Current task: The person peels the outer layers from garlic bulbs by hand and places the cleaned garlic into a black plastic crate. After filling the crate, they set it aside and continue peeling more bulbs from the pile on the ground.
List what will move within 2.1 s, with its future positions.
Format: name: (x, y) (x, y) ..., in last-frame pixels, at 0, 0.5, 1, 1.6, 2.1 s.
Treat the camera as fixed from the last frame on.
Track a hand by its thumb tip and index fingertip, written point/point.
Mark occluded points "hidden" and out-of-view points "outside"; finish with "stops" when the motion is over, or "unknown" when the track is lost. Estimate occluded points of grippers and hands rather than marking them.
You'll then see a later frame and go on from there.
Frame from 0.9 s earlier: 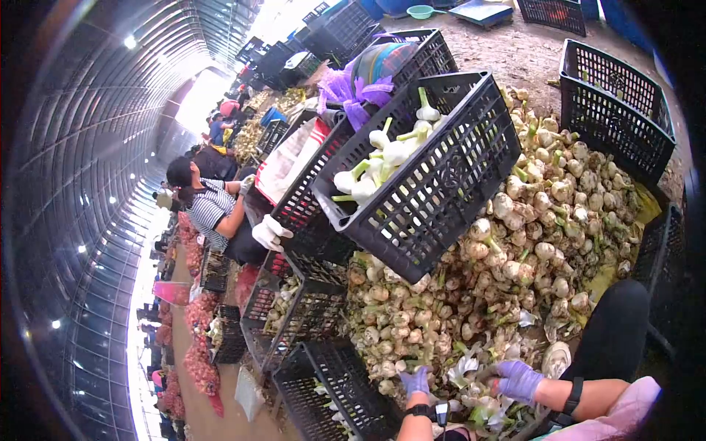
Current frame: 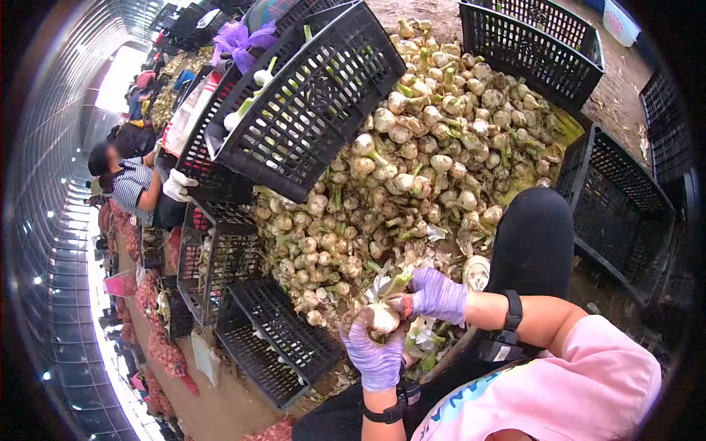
garlic bulb with green stem: (382, 319) (377, 309) (364, 319) (373, 319) (382, 329)
left hand: (402, 325)/(368, 312) (355, 323)/(369, 299) (361, 332)/(354, 302) (377, 329)/(357, 314) (381, 334)/(373, 321)
right hand: (387, 307)/(400, 304) (401, 304)/(387, 286) (397, 286)/(404, 288) (395, 323)/(389, 301) (398, 313)/(392, 300)

